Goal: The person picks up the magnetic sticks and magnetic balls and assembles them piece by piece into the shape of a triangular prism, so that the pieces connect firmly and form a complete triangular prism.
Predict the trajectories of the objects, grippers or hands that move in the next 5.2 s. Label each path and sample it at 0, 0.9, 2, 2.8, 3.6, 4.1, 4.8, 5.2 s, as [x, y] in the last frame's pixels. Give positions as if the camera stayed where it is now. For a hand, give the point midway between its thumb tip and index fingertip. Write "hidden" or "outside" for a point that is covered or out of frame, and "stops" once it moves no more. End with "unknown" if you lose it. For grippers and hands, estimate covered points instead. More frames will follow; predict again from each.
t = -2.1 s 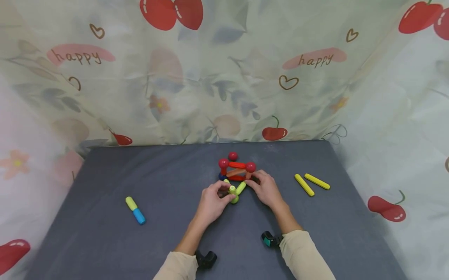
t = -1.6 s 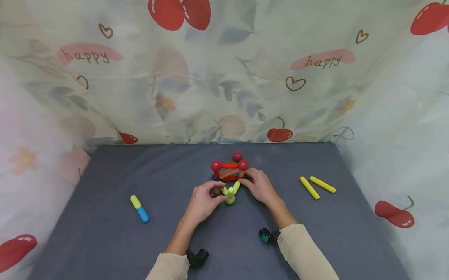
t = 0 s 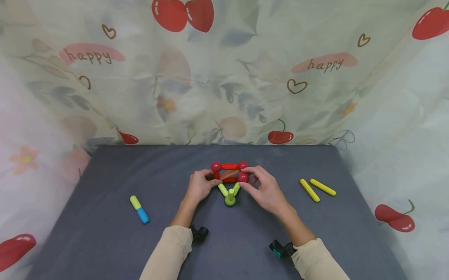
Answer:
red magnetic ball: [243, 177] [237, 186] [244, 175] stops
long yellow magnetic stick: [309, 191] [309, 191] [309, 191] [260, 158] [233, 179] [229, 180] stops
left hand: [219, 175] [219, 180] [221, 186] [220, 186] [220, 186] [221, 187] [220, 186] [183, 183]
right hand: [240, 177] [233, 196] [289, 184] [257, 158] [230, 176] [226, 179] [236, 185] [236, 185]

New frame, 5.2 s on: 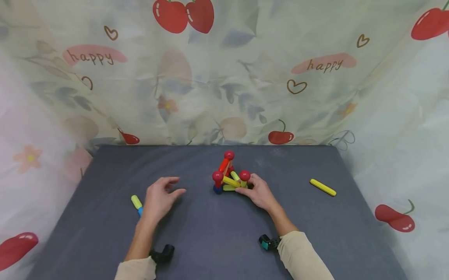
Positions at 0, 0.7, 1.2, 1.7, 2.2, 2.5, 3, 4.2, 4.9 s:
red magnetic ball: [244, 176] [244, 176] [244, 176] [244, 176] [244, 176] [244, 176] [245, 177] [226, 182] [222, 176]
short lime magnetic stick: [136, 201] [143, 195] [167, 162] [228, 166] [231, 175] [232, 176] [231, 176] [228, 170] [228, 165]
left hand: [184, 183] [145, 193] [171, 162] [230, 166] [234, 174] [235, 175] [218, 182] [227, 180] [223, 183]
right hand: [236, 185] [236, 185] [236, 185] [237, 185] [236, 185] [236, 185] [235, 186] [244, 187] [297, 177]

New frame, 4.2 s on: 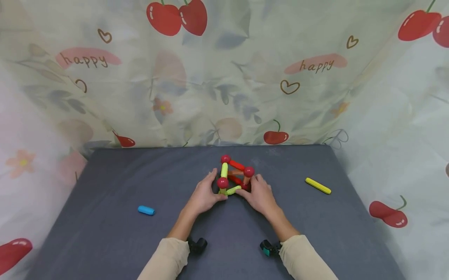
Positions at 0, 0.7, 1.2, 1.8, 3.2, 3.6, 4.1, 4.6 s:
long yellow magnetic stick: [318, 186] [318, 186] [314, 186] [256, 151] [230, 181] stops
left hand: [223, 180] [220, 184] [220, 184] [220, 184] [220, 184] [215, 180] [155, 189] [153, 203]
right hand: [240, 187] [292, 176] [306, 181] [254, 154] [237, 174] [240, 185] stops

